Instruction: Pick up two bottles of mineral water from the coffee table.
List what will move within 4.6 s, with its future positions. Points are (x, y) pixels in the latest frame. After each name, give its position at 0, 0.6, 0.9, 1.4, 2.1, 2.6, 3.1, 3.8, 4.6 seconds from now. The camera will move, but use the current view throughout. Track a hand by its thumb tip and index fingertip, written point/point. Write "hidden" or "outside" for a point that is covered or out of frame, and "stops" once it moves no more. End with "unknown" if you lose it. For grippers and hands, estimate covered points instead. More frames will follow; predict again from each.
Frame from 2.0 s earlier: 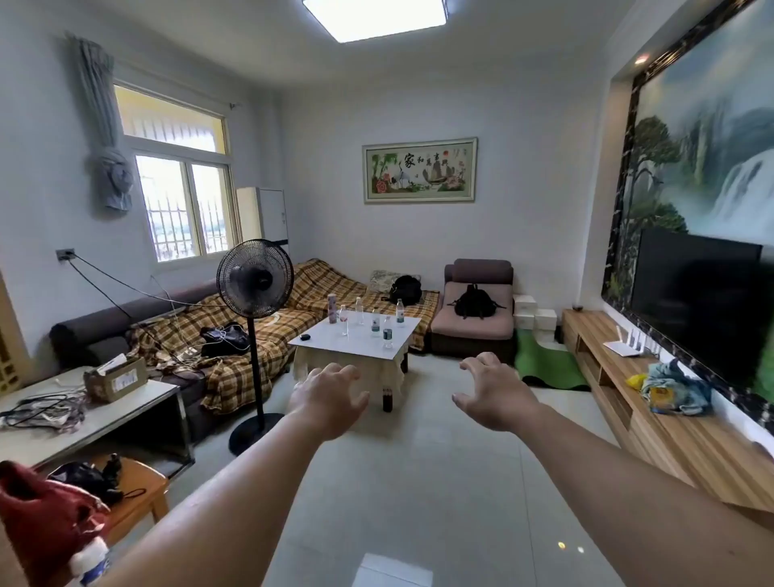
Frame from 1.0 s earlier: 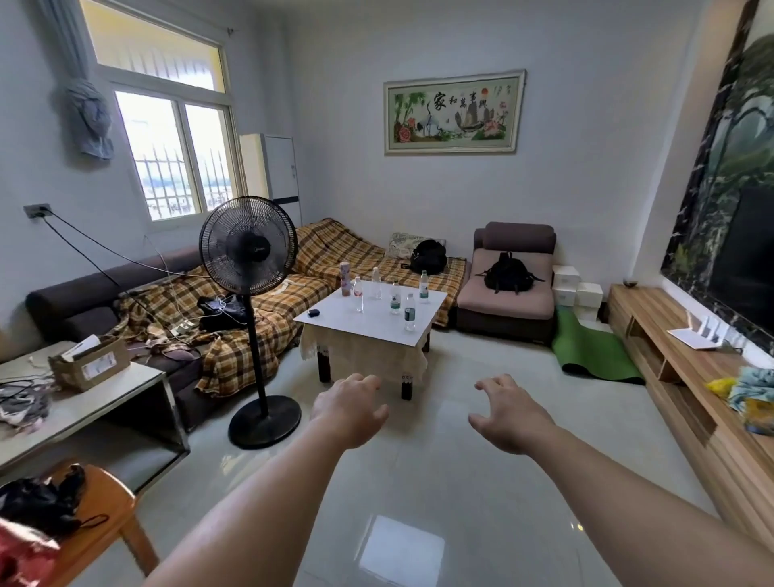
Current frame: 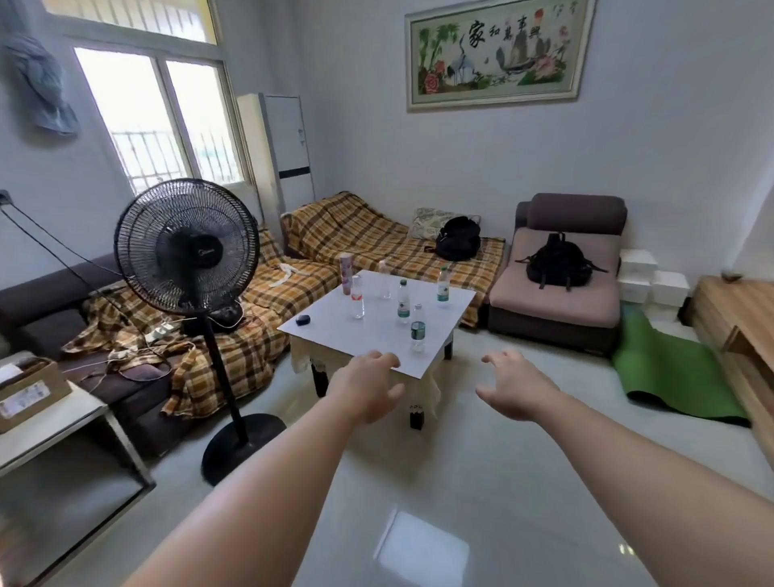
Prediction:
green-capped water bottle: (404, 303) (404, 303) (404, 303) (404, 303) (404, 303) (404, 303) (404, 303) (411, 296) (435, 265)
green-capped water bottle: (444, 286) (444, 286) (444, 286) (444, 286) (444, 286) (444, 286) (444, 286) (437, 284) (460, 254)
left hand: (403, 380)/(398, 360) (425, 289)/(422, 281) (409, 257)/(406, 251) (413, 250)/(410, 245) (435, 237)/(430, 235) (420, 249)/(415, 247) (408, 269)/(402, 270) (411, 278)/(408, 278) (437, 249)/(436, 248)
right hand: (474, 384)/(482, 356) (471, 306)/(473, 291) (448, 271)/(450, 260) (445, 254)/(446, 246) (465, 233)/(463, 230) (448, 241)/(444, 237) (435, 256)/(432, 256) (437, 269)/(434, 270) (458, 240)/(457, 239)

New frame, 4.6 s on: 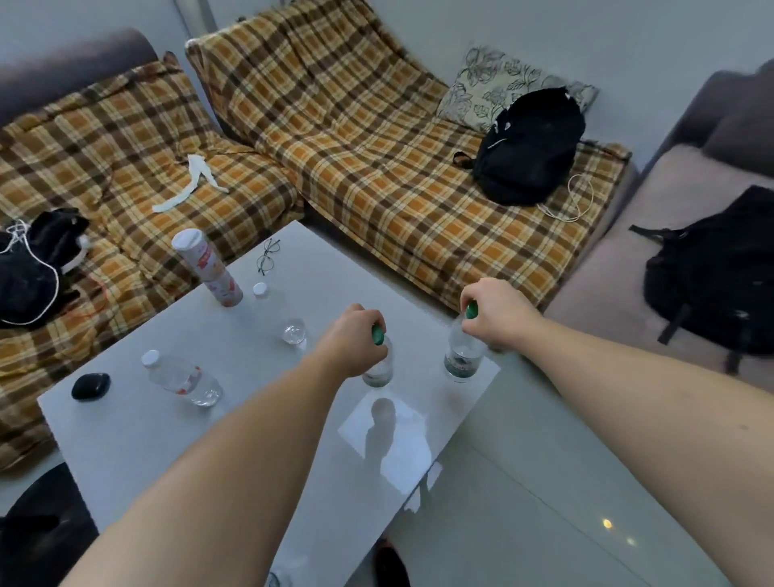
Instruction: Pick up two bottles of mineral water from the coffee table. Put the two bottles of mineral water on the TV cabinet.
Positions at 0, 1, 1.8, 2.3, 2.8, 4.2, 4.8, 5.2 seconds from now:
green-capped water bottle: (379, 361) outside hidden hidden hidden hidden hidden hidden
green-capped water bottle: (466, 345) outside hidden hidden hidden hidden hidden hidden
left hand: (382, 343)/(383, 330) outside unknown

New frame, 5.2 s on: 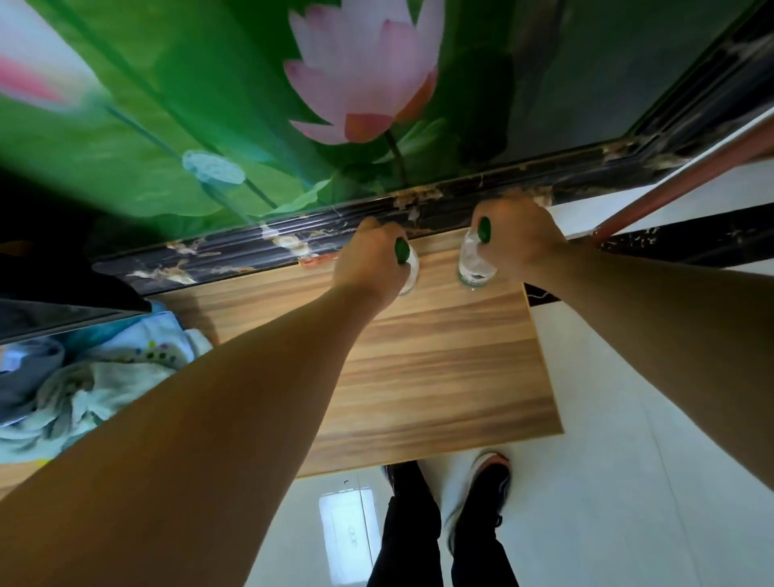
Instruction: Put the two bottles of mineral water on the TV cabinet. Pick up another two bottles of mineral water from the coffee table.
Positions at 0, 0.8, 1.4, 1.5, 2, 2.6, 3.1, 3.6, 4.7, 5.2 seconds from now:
green-capped water bottle: (408, 266) (410, 275) (444, 341) (444, 341) hidden hidden hidden hidden hidden hidden
green-capped water bottle: (476, 255) (489, 261) (574, 307) (574, 307) hidden hidden hidden hidden hidden hidden
left hand: (400, 263)/(403, 241) (405, 266)/(400, 235) (550, 166)/(511, 100) (683, 74)/outside unknown
right hand: (486, 246)/(477, 228) (507, 243)/(500, 221) (703, 118)/(703, 75) outside unknown

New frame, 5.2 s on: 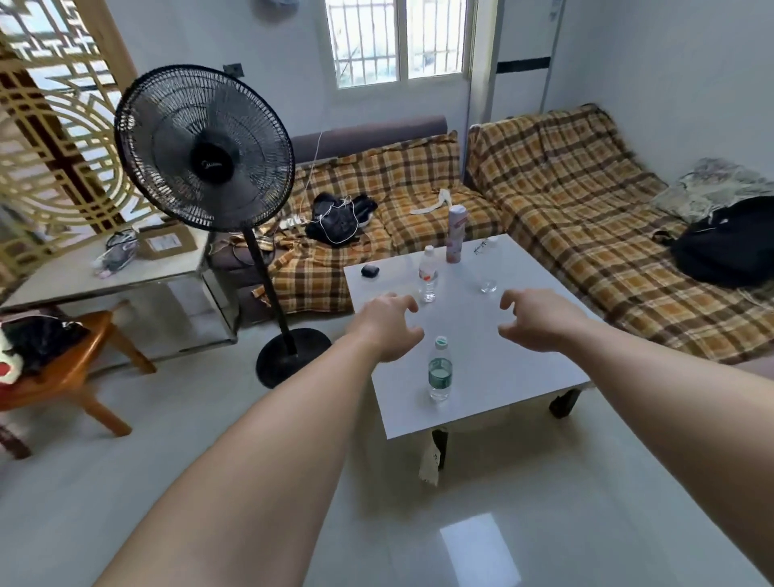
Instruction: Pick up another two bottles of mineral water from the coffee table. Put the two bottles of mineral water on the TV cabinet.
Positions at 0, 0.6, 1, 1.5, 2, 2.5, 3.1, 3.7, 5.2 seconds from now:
red-labeled water bottle with white cap: (428, 275) (428, 275) (428, 275) (428, 275) (428, 275) (428, 275) (432, 286) (422, 268) (392, 352)
clear unlabeled bottle with white cap: (489, 267) (489, 267) (489, 267) (489, 267) (489, 267) (489, 267) (488, 268) (472, 239) (405, 271)
left hand: (421, 325)/(416, 307) (496, 245)/(489, 236) (482, 236)/(476, 231) (462, 243)/(456, 241) (452, 245)/(444, 241) (445, 257)/(432, 245) (440, 267)/(438, 265) (433, 231)/(429, 230) (404, 301)/(392, 305)
right hand: (498, 322)/(501, 303) (559, 238)/(557, 228) (538, 229)/(536, 222) (508, 233)/(505, 228) (500, 239)/(496, 235) (492, 252)/(486, 243) (495, 250)/(489, 246) (478, 212)/(471, 209) (390, 240)/(384, 240)

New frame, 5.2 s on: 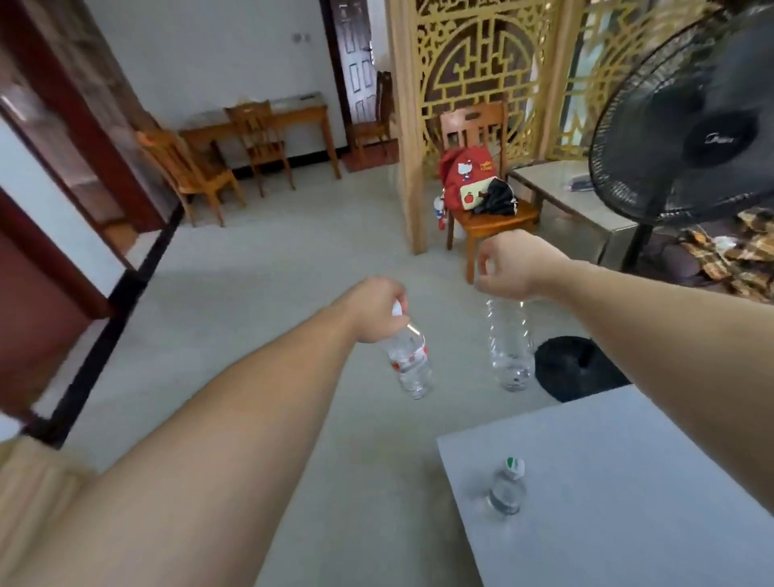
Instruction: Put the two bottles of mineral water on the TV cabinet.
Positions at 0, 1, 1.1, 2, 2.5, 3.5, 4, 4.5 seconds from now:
red-labeled water bottle with white cap: (409, 356) outside outside outside outside outside outside outside
clear unlabeled bottle with white cap: (508, 340) outside outside outside outside outside outside outside
left hand: (402, 316)/(399, 309) outside outside outside outside outside outside outside
right hand: (477, 280)/(483, 277) outside outside outside outside outside outside outside

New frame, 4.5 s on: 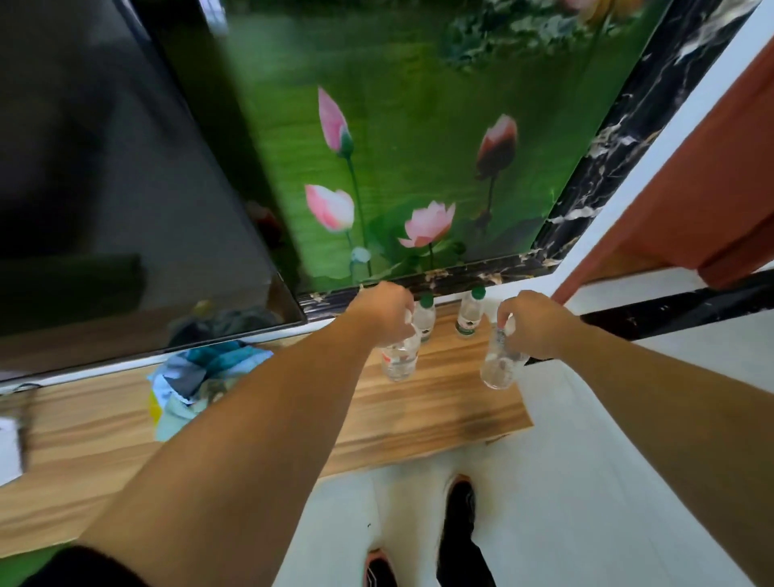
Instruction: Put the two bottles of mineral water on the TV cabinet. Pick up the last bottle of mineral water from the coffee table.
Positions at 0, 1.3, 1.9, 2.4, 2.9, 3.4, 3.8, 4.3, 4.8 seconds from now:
red-labeled water bottle with white cap: (402, 351) (448, 353) (443, 348) (439, 354) (439, 354) hidden hidden hidden hidden
clear unlabeled bottle with white cap: (503, 355) (472, 355) (477, 351) (483, 356) (483, 356) hidden hidden hidden hidden
left hand: (412, 328)/(410, 311) (445, 354)/(446, 342) (433, 366)/(439, 325) (474, 299)/(472, 275) (543, 225)/(553, 212) outside unknown
right hand: (506, 343)/(498, 328) (478, 354)/(470, 344) (483, 362)/(473, 340) (527, 288)/(528, 258) (640, 248)/(640, 240) outside unknown

